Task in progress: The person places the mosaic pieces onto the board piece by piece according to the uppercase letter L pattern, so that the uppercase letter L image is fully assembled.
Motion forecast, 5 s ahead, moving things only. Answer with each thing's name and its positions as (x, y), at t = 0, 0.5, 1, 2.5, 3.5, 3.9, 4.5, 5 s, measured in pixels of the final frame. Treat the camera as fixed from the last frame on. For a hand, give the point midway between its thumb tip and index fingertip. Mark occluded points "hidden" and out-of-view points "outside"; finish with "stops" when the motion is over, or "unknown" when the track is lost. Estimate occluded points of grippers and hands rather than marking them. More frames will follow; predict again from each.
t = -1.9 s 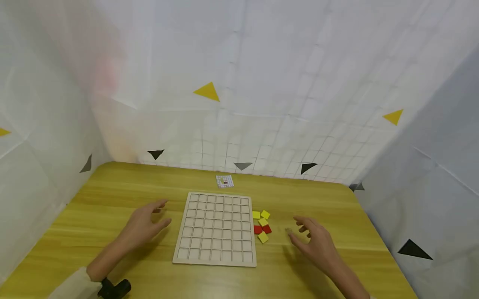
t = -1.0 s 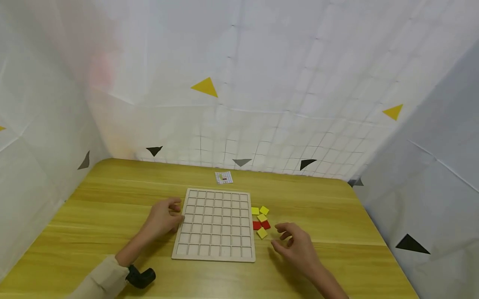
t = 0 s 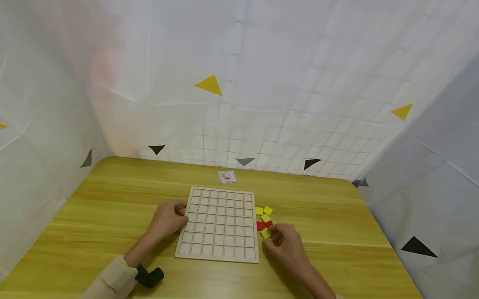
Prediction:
yellow square mosaic tile: (265, 233) (265, 234) (265, 233) (264, 232) (253, 228) (247, 224) (238, 220) (232, 217)
right hand: (271, 237) (270, 237) (270, 235) (270, 234) (258, 230) (252, 227) (241, 223) (236, 219)

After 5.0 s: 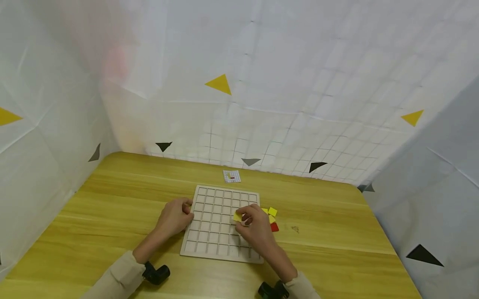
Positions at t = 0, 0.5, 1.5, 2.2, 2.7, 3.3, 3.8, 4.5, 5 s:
yellow square mosaic tile: (237, 217) (234, 213) (225, 207) (219, 203) stops
right hand: (241, 219) (237, 216) (228, 208) (223, 203) stops

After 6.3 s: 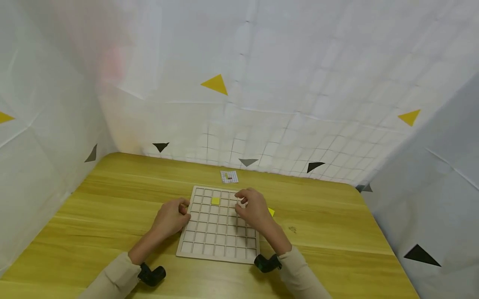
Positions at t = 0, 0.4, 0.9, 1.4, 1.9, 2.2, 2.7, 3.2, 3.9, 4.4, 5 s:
right hand: (240, 202) (250, 203) (258, 205) (267, 210) (271, 215) (271, 218) (270, 220) (270, 221) (272, 220) (270, 218) (263, 215)

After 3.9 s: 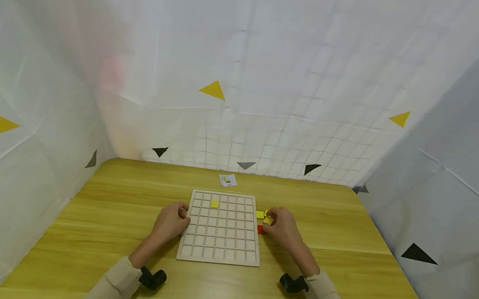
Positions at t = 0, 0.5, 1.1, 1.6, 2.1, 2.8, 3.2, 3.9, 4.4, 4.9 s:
yellow square mosaic tile: (268, 220) (267, 219) (261, 216) (256, 216) (248, 215) (238, 214) (232, 214) (224, 213) (219, 213) (216, 212)
right hand: (270, 221) (268, 220) (262, 216) (257, 216) (249, 216) (240, 215) (234, 214) (226, 214) (221, 214) (217, 212)

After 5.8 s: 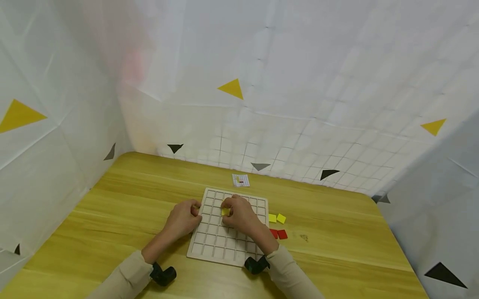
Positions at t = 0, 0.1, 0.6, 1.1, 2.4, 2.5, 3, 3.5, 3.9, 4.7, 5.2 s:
right hand: (228, 213) (228, 213) (228, 213) (230, 214) (252, 219) (253, 220) (259, 222) (266, 222) (273, 222) (285, 223) (286, 220)

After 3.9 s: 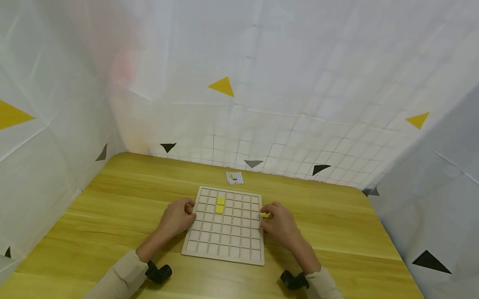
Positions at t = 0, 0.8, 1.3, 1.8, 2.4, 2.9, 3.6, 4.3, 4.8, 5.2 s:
yellow square mosaic tile: (275, 214) (275, 214) (274, 213) (275, 213) (276, 213) (279, 213) (284, 216) (281, 217) (274, 217) (270, 217)
right hand: (266, 217) (278, 218) (279, 216) (278, 214) (279, 214) (282, 216) (286, 217) (283, 218) (276, 219) (273, 219)

